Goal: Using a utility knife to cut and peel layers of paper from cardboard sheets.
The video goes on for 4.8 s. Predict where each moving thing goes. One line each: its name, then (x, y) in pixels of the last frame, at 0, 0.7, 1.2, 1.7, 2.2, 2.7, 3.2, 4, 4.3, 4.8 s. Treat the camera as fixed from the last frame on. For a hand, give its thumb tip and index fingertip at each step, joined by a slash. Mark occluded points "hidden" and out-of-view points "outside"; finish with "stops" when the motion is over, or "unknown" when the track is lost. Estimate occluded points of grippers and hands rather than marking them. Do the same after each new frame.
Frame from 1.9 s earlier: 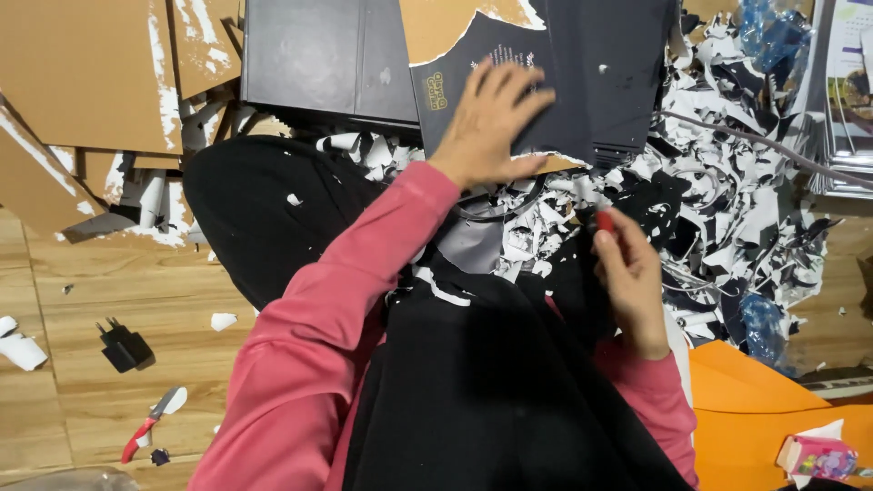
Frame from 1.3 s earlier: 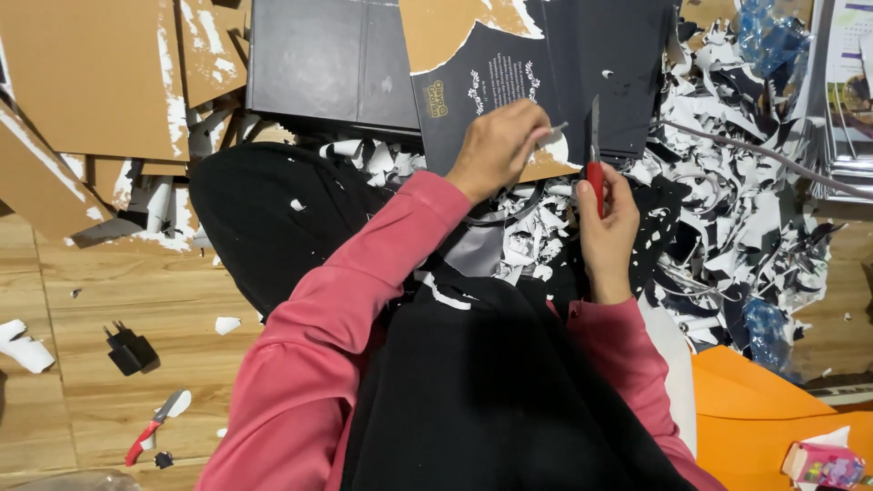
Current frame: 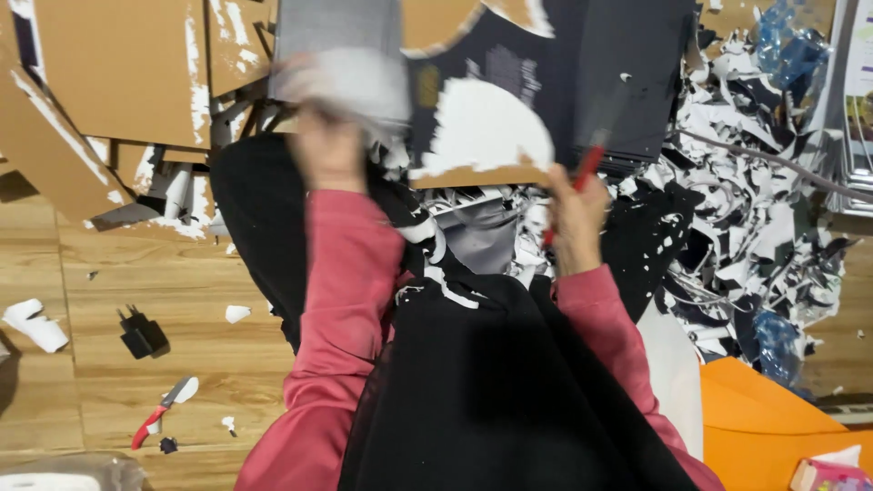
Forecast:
red-handled utility knife: (589, 164) (578, 161) (577, 228) (567, 216) (609, 220) (557, 151) (607, 122) (572, 167) (626, 74) outside
curled piece of peeled paper: (357, 85) (481, 213) (481, 213) (481, 213) (481, 213) (481, 213) (481, 213) hidden hidden hidden
left hand: (282, 68)/(292, 50) (537, 144)/(524, 128) (543, 77)/(534, 16) (539, 78)/(534, 17) (540, 74)/(532, 14) (528, 88)/(519, 28) (527, 89)/(519, 30) (548, 93)/(532, 33) (545, 101)/(543, 47) (564, 125)/(536, 44)
right hand: (558, 166)/(566, 178) (574, 183)/(587, 163) (580, 250)/(587, 216) (575, 233)/(578, 206) (605, 224)/(592, 198) (569, 177)/(579, 167) (592, 143)/(598, 155) (589, 192)/(587, 181) (620, 108)/(621, 119) (699, 13)/outside

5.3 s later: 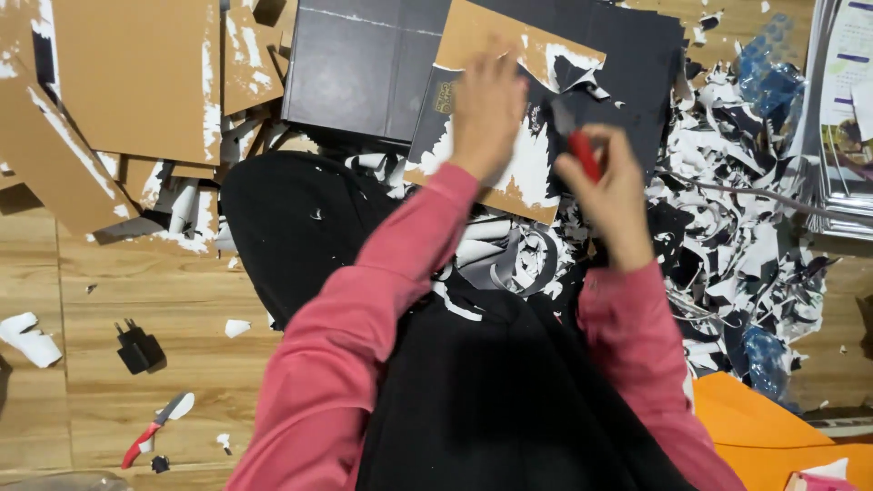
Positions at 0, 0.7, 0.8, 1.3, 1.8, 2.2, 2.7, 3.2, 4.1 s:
red-handled utility knife: (577, 140) (548, 231) (551, 226) (526, 240) (541, 217) (566, 235) (582, 232) (547, 247) (562, 242)
left hand: (523, 83)/(509, 44) (490, 105)/(485, 56) (488, 105)/(481, 58) (484, 107)/(478, 61) (487, 114)/(483, 67) (507, 195)/(504, 171) (501, 171)/(493, 176) (504, 186)/(505, 180) (494, 131)/(497, 138)
right hand: (563, 161)/(582, 136) (554, 255)/(558, 219) (556, 251)/(561, 216) (534, 261)/(534, 229) (547, 242)/(549, 206) (567, 260)/(574, 228) (582, 254)/(591, 227) (551, 271)/(558, 235) (564, 267)/(574, 234)

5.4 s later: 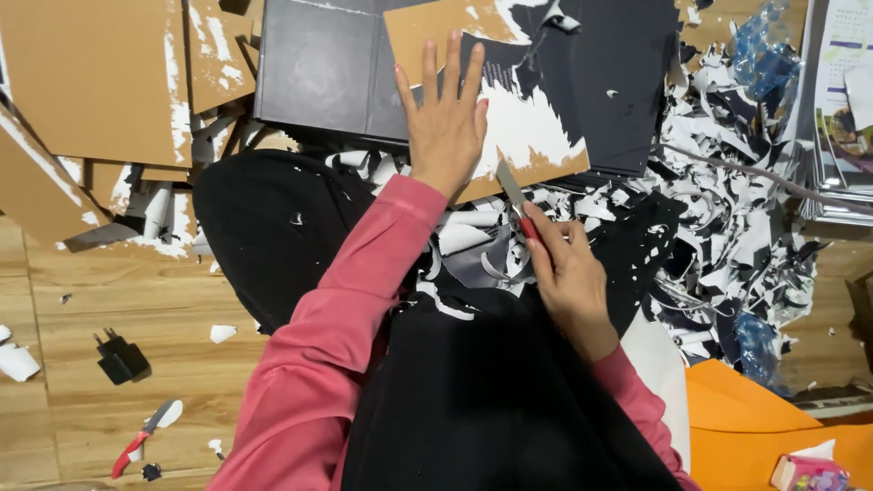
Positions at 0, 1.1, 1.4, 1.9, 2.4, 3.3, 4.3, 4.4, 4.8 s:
red-handled utility knife: (522, 214) (558, 207) (566, 213) (567, 214) (568, 216) (539, 217) (561, 214) stops
left hand: (484, 100)/(481, 46) (508, 145)/(506, 147) (518, 132)/(510, 129) (517, 137)/(514, 141) (517, 162)/(525, 152) (513, 110)/(515, 65) (528, 166)/(529, 154) (530, 160)/(528, 153) (507, 128)/(516, 135)
right hand: (534, 238)/(531, 201) (562, 234)/(568, 199) (567, 238)/(576, 205) (567, 241)/(577, 210) (570, 242)/(579, 211) (549, 244)/(548, 208) (565, 238)/(570, 203) (567, 241)/(573, 207) (569, 243)/(578, 210)

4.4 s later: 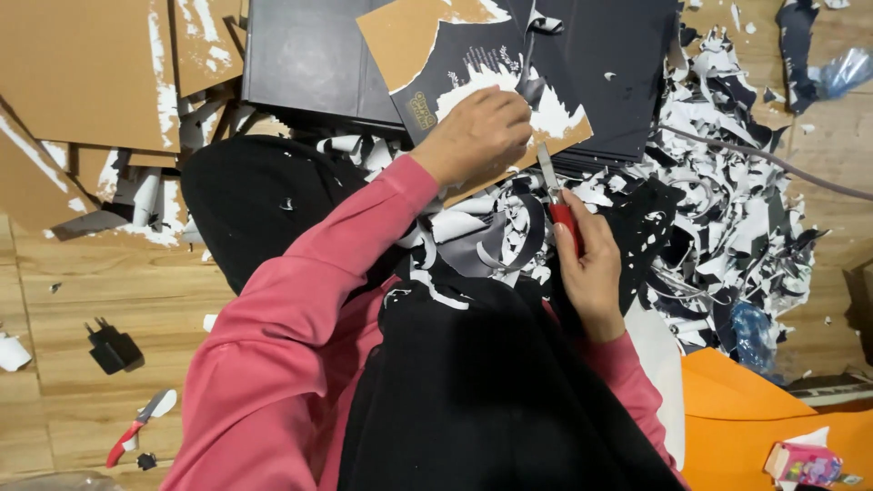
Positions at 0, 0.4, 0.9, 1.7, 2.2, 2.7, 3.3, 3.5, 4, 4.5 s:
red-handled utility knife: (557, 200) (559, 204) (554, 210) (535, 210) (574, 203) (557, 197) (563, 175) (566, 171) (590, 181) (558, 168)
cardboard sheet with dark paper covering: (475, 82) (472, 79) (475, 80) (503, 103) (490, 53) (504, 76) stops
left hand: (524, 145)/(522, 137) (500, 111)/(509, 119) (445, 22)/(462, 25) (481, 58)/(434, 43) (435, 94)/(441, 99) (511, 105)/(527, 65) (533, 137)/(529, 75) (528, 123)/(523, 86) (528, 108)/(525, 112) (525, 107)/(523, 113)
right hand: (561, 226)/(567, 192) (563, 228)/(572, 195) (556, 234)/(566, 202) (539, 236)/(545, 203) (581, 237)/(585, 194) (568, 224)/(565, 187) (570, 195)/(566, 161) (574, 194)/(568, 160) (584, 207)/(586, 172) (562, 185)/(559, 136)

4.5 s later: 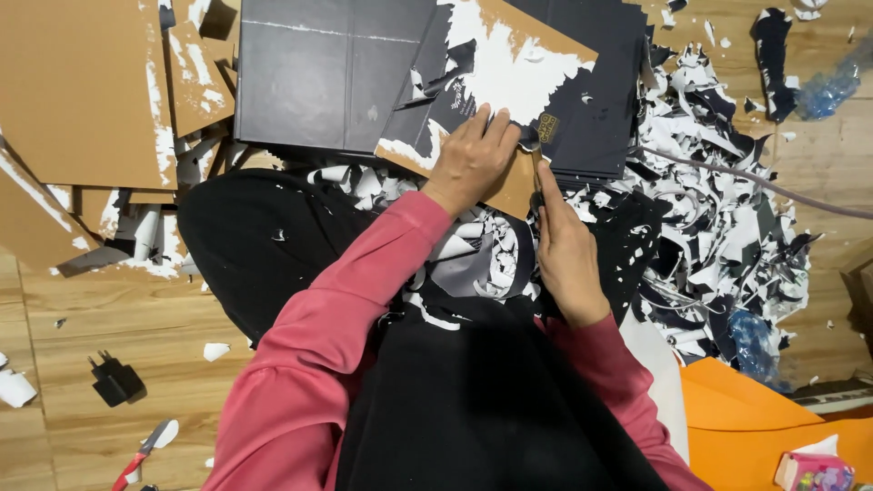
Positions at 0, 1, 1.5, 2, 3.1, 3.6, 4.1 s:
red-handled utility knife: (540, 191) (543, 188) (561, 170) (563, 157) (544, 176) (546, 177) (579, 211)
cardboard sheet with dark paper covering: (486, 104) (490, 103) (510, 91) (527, 87) (489, 104) stops
torn white paper piece: (528, 138) (493, 106) (457, 96) (369, 84) (452, 299) stops
left hand: (509, 133)/(507, 138) (488, 107)/(482, 112) (442, 82)/(447, 84) (410, 85)/(406, 53) (456, 73)/(457, 59) (437, 42)/(442, 46) (520, 112)/(533, 78)
right hand: (545, 208)/(540, 161) (558, 222)/(549, 178) (575, 213)/(562, 165) (593, 201)/(569, 160) (565, 216)/(550, 170) (563, 219)/(552, 171) (582, 236)/(584, 196)

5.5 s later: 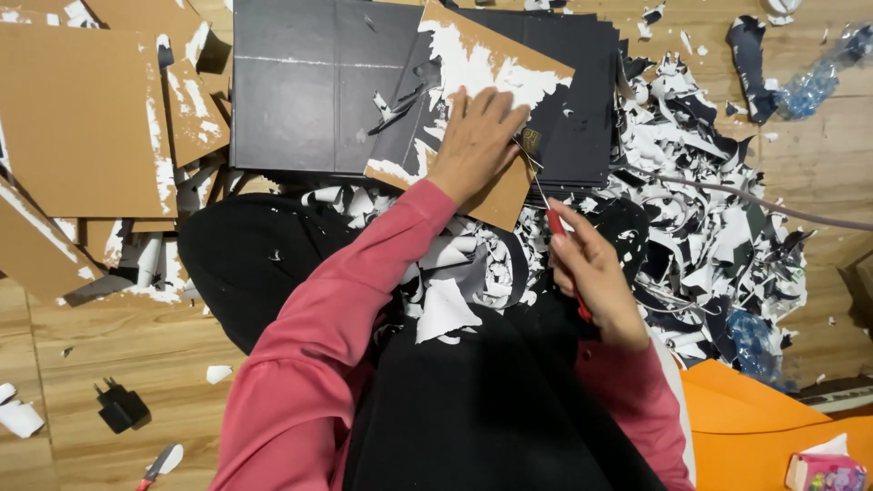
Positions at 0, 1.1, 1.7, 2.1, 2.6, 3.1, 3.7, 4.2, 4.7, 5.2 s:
red-handled utility knife: (551, 214) (543, 224) (541, 221) (562, 220) (546, 206) (541, 154) (556, 170) (584, 217) (578, 233) (588, 239)
cardboard sheet with dark paper covering: (471, 120) (474, 130) (465, 130) (471, 127) (472, 158) (471, 156) (479, 180) (480, 176) (475, 181) (482, 182)
large torn white paper piece: (528, 140) (436, 59) (454, 315) stops
left hand: (513, 142)/(520, 114) (432, 38)/(446, 40) (494, 221)/(507, 224) (454, 158)/(407, 86) (432, 205)/(392, 148) (503, 132)/(501, 81) (508, 117)/(512, 104) (513, 77)/(515, 85) (528, 132)/(549, 105) (554, 131)/(548, 132)
right hand: (554, 239)/(551, 200) (552, 254)/(550, 212) (551, 256)/(546, 210) (556, 252)/(567, 202) (547, 237)/(550, 196) (545, 181)/(549, 143) (557, 198)/(565, 160) (577, 242)/(593, 208) (569, 259)/(588, 222) (575, 263)/(594, 234)

